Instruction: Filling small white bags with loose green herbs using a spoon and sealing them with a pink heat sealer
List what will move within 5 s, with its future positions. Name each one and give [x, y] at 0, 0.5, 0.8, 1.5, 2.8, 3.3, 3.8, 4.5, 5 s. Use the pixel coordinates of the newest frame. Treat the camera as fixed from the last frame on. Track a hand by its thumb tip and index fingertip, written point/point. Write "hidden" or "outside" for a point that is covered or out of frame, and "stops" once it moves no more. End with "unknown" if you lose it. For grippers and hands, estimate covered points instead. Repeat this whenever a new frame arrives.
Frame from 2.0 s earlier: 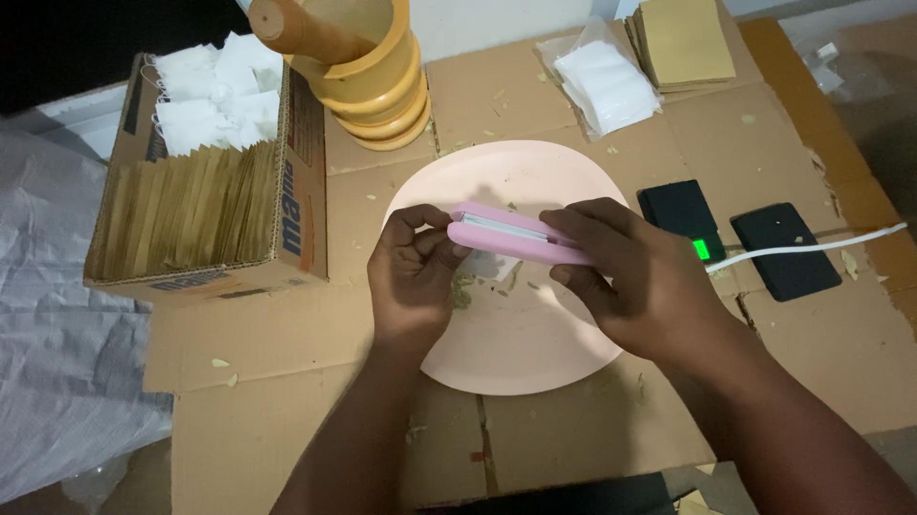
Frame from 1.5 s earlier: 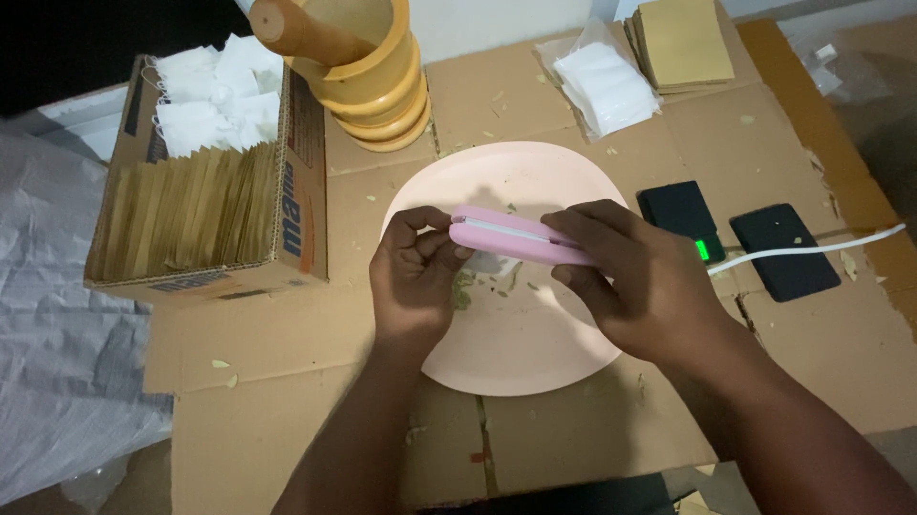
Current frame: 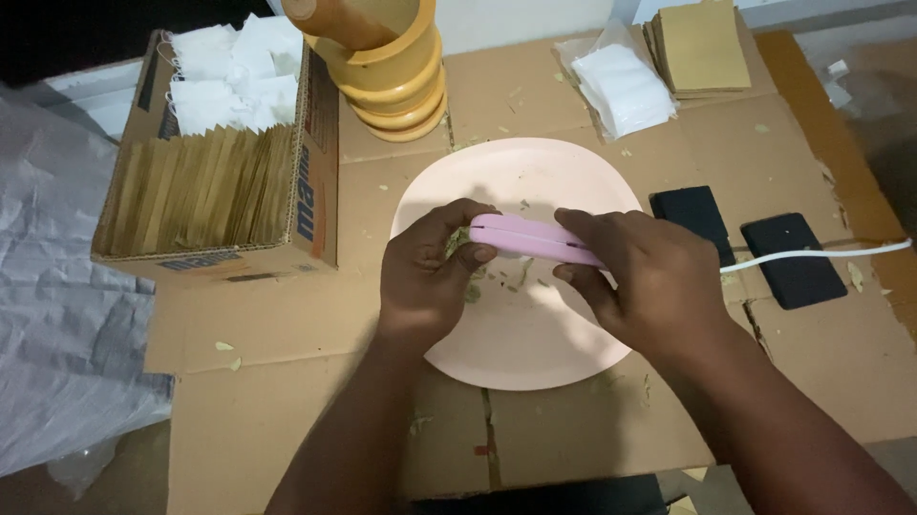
small white herb-filled bag: [502, 259] [516, 263] [520, 263] [527, 262] stops
left hand: [488, 241]/[490, 218] [501, 250]/[502, 225] [508, 249]/[510, 228] [516, 264]/[514, 229] [519, 269]/[516, 262] [520, 269]/[520, 257] [520, 269]/[516, 260] [520, 271]/[514, 267] [519, 273]/[523, 255]

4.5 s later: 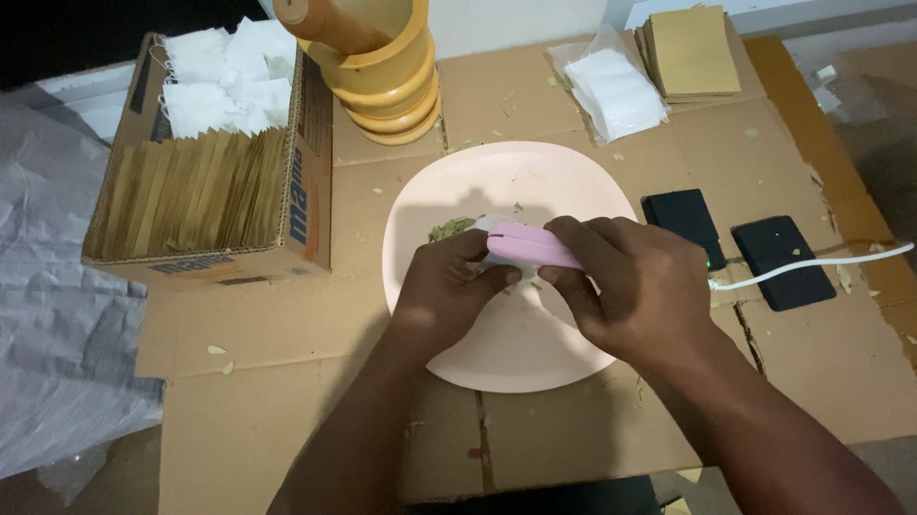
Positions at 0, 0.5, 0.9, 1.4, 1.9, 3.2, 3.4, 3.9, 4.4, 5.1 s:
left hand: [514, 274]/[507, 270] [513, 275]/[517, 258] [515, 274]/[510, 270] [513, 274]/[516, 265] [518, 274]/[523, 259] [514, 261]/[523, 252] [513, 261]/[519, 263] [514, 259]/[520, 262] [514, 261]/[523, 254] [515, 260]/[523, 262]

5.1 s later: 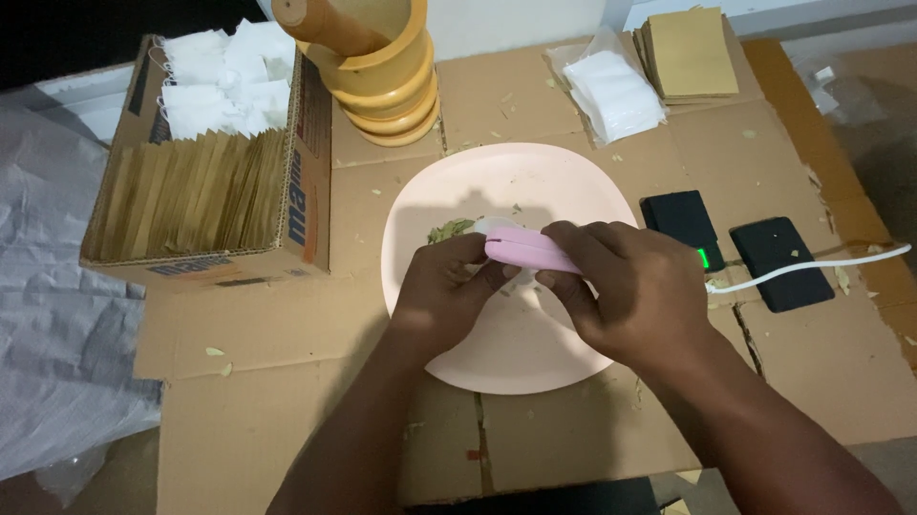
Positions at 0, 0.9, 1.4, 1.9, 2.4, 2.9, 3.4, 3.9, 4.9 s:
pink heat sealer: [555, 253] [555, 253] [604, 218] [745, 160] [782, 192] stops
small white herb-filled bag: [521, 273] [522, 273] [522, 254] [512, 244] [516, 248] [526, 256] [523, 257] [512, 251] [507, 246]
brown paper envelope: [691, 51] [691, 51] [691, 51] [691, 51] [691, 51] [691, 51] [691, 51] [691, 51] [683, 35]
left hand: [513, 261]/[521, 263] [512, 261]/[514, 268] [507, 256]/[482, 280] [497, 247]/[497, 254] [501, 249]/[488, 271] [515, 255]/[508, 246] [505, 243]/[502, 236] [490, 242]/[490, 246] [487, 242]/[488, 250]
right hand: [549, 263]/[553, 234] [546, 264]/[551, 234] [587, 241]/[598, 178] [726, 179]/[743, 154] [666, 179]/[659, 143] [565, 238]/[557, 209] [557, 243]/[548, 216] [703, 109]/[698, 75] [714, 111]/[702, 63]

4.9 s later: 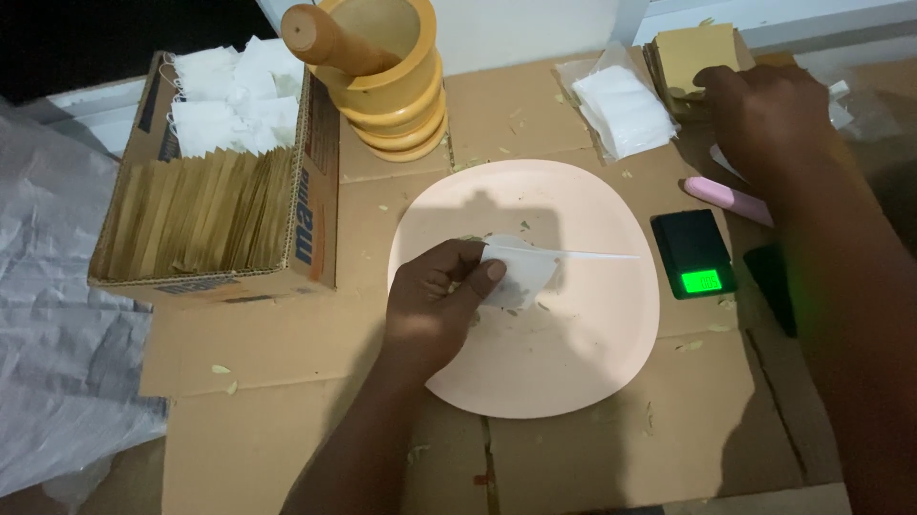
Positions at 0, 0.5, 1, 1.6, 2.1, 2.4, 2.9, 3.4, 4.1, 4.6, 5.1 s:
small white herb-filled bag: [517, 275] [517, 274] [504, 280] [448, 383] [444, 395] [432, 413] stops
brown paper envelope: [698, 59] [700, 61] [720, 87] [635, 213] [611, 252] [577, 260] [542, 268] [489, 284] [473, 292] [467, 295] [461, 299]
left hand: [496, 265]/[497, 273] [493, 264]/[495, 271] [469, 269]/[461, 274] [425, 354]/[420, 337] [422, 376]/[422, 344] [410, 332]/[398, 289] [525, 253]/[527, 226] [512, 260]/[504, 220] [500, 255]/[501, 228] [488, 249]/[490, 222] [481, 244]/[479, 217]
right hand: [727, 128]/[714, 80] [707, 170]/[738, 140] [761, 103]/[749, 93] [652, 156]/[661, 143] [633, 191]/[665, 156] [602, 211]/[627, 179] [547, 251]/[559, 226] [539, 251]/[541, 241] [528, 259]/[528, 270] [533, 253]/[520, 272] [533, 258]/[507, 251]

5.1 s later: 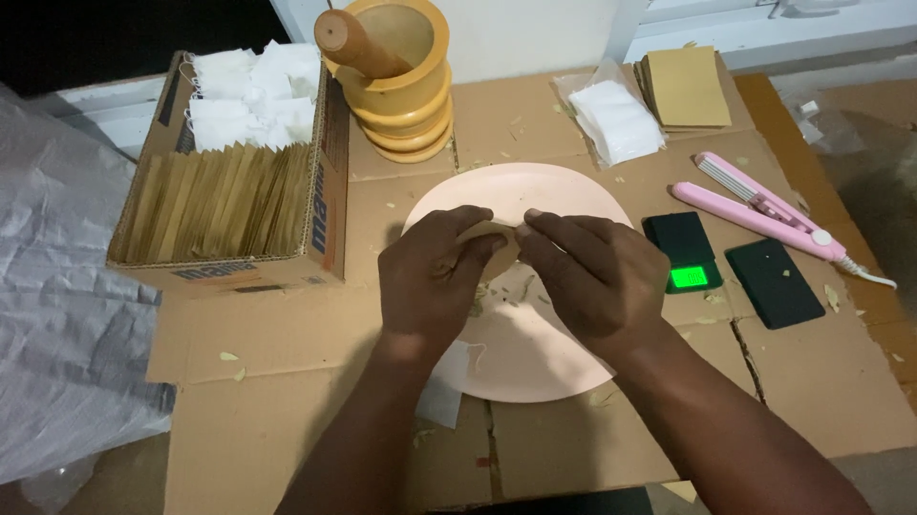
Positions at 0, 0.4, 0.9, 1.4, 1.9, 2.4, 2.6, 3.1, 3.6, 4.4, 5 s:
brown paper envelope: [493, 243] [493, 240] [504, 247] [507, 239] [507, 248] [511, 249] [510, 253] [504, 242] [491, 259] [497, 254] [507, 270]
left hand: [488, 230]/[486, 205] [490, 226]/[480, 205] [501, 243]/[503, 221] [483, 244]/[497, 224] [473, 237]/[491, 228] [454, 236]/[478, 219] [447, 230]/[472, 215] [385, 189]/[415, 179] [438, 220]/[431, 192] [435, 203]/[433, 180] [483, 288]/[509, 216]
right hand: [538, 238]/[516, 230] [540, 242]/[517, 239] [519, 246]/[526, 239] [522, 247]/[536, 243] [521, 261]/[528, 260] [516, 259]/[514, 245] [519, 262]/[511, 239] [521, 242]/[517, 216] [516, 237]/[510, 199] [502, 258]/[514, 209] [523, 239]/[515, 192]

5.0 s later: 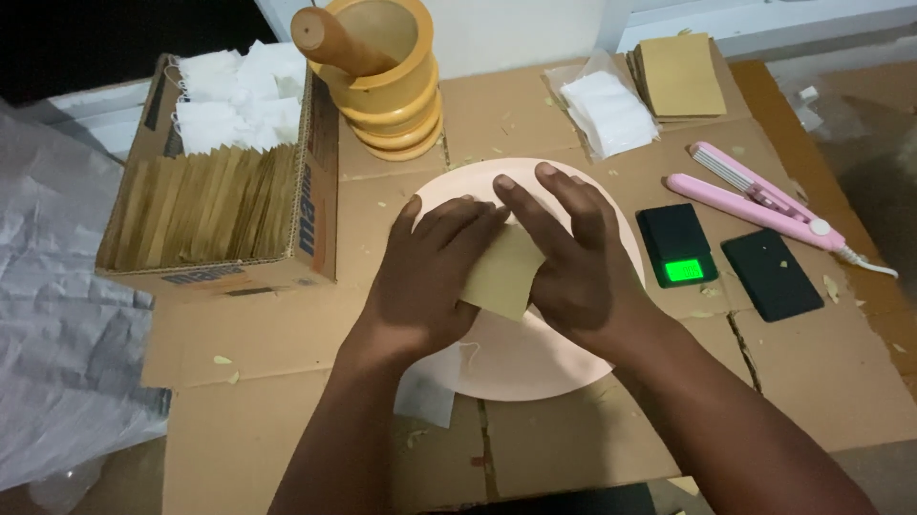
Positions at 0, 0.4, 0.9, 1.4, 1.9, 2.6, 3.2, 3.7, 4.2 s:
left hand: [476, 287]/[500, 214] [488, 310]/[516, 213] [475, 314]/[507, 224] [491, 307]/[518, 224] [475, 283]/[495, 203] [469, 304]/[515, 235] [461, 303]/[505, 228] [476, 314]/[514, 238] [480, 308]/[499, 241]
right hand: [515, 237]/[503, 190] [505, 249]/[513, 189] [572, 248]/[505, 191] [504, 252]/[514, 190] [507, 258]/[511, 269] [513, 307]/[526, 312] [517, 312]/[513, 312] [518, 306]/[535, 316] [532, 279]/[533, 314]

